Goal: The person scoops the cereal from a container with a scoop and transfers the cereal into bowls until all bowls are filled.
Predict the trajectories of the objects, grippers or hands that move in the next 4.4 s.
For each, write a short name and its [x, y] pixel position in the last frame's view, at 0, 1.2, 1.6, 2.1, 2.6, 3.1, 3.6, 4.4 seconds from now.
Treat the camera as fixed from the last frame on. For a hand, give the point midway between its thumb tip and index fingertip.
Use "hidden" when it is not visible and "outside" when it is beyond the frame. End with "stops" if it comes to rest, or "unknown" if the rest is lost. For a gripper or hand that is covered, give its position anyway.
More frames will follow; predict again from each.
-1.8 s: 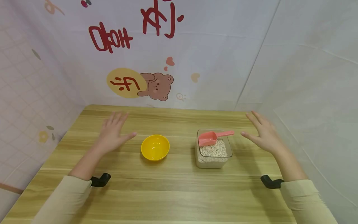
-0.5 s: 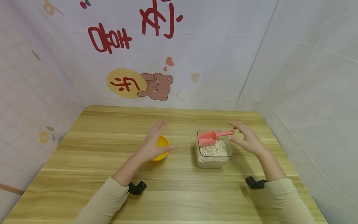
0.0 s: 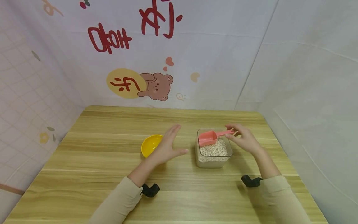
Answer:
pink plastic scoop: [213, 137] [213, 137] [212, 137] [212, 137] [217, 137] [227, 134] [224, 139] [217, 144]
left hand: [185, 138] [199, 140] [202, 140] stops
right hand: [227, 131] [221, 135] [219, 135] [219, 135] [225, 134] [234, 131] [232, 137] [223, 142]

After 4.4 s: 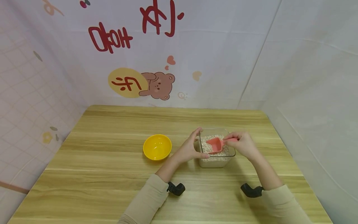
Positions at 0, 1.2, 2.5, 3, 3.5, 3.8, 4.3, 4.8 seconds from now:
pink plastic scoop: [219, 144] [221, 142] [221, 136] [213, 134] [199, 134] [191, 134] [179, 133] [174, 134]
right hand: [225, 143] [229, 141] [230, 136] [222, 133] [209, 133] [201, 133] [189, 131] [183, 131]

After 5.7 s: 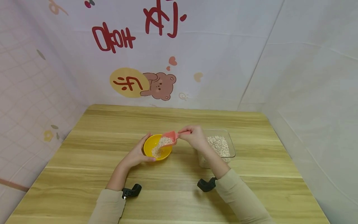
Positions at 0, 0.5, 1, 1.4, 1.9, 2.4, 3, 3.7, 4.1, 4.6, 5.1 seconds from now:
pink plastic scoop: [172, 138] [173, 140] [173, 140] [172, 139] [173, 139] [175, 138] [182, 135] [200, 133] [212, 135] [224, 137] [231, 138]
left hand: [153, 146] [153, 147] [153, 147] [153, 147] [152, 147] [153, 145] [154, 143] [167, 141] [180, 142] [194, 145] [201, 144]
right hand: [178, 135] [177, 138] [175, 138] [175, 138] [177, 137] [182, 135] [191, 133] [211, 132] [223, 134] [235, 136] [241, 137]

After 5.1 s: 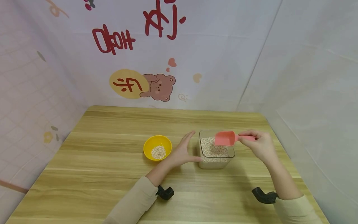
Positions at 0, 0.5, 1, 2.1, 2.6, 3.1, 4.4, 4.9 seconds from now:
pink plastic scoop: [230, 138] [234, 139] [233, 138] [224, 143] [219, 145] [217, 144] [218, 142] [220, 142]
right hand: [240, 137] [242, 137] [241, 137] [230, 142] [224, 143] [221, 143] [226, 141] [229, 142]

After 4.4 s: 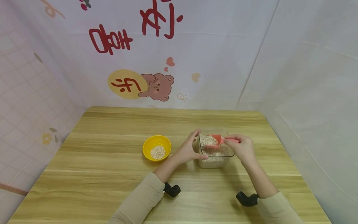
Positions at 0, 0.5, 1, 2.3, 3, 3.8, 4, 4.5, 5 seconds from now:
pink plastic scoop: [218, 141] [219, 141] [221, 139] [211, 135] [196, 135] [181, 136] [179, 136] [174, 137] [172, 139]
right hand: [225, 140] [229, 141] [230, 139] [221, 135] [206, 134] [192, 134] [189, 134] [182, 135] [178, 136]

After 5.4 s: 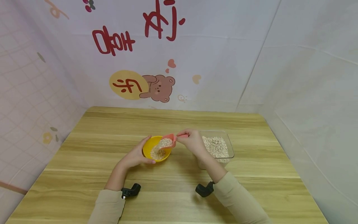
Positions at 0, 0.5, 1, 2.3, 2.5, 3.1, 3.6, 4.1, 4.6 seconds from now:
pink plastic scoop: [172, 140] [171, 140] [170, 139] [173, 139] [175, 138] [188, 136] [201, 136] [213, 136] [224, 138]
right hand: [176, 138] [174, 137] [174, 136] [179, 137] [181, 137] [197, 135] [211, 136] [223, 136] [233, 137]

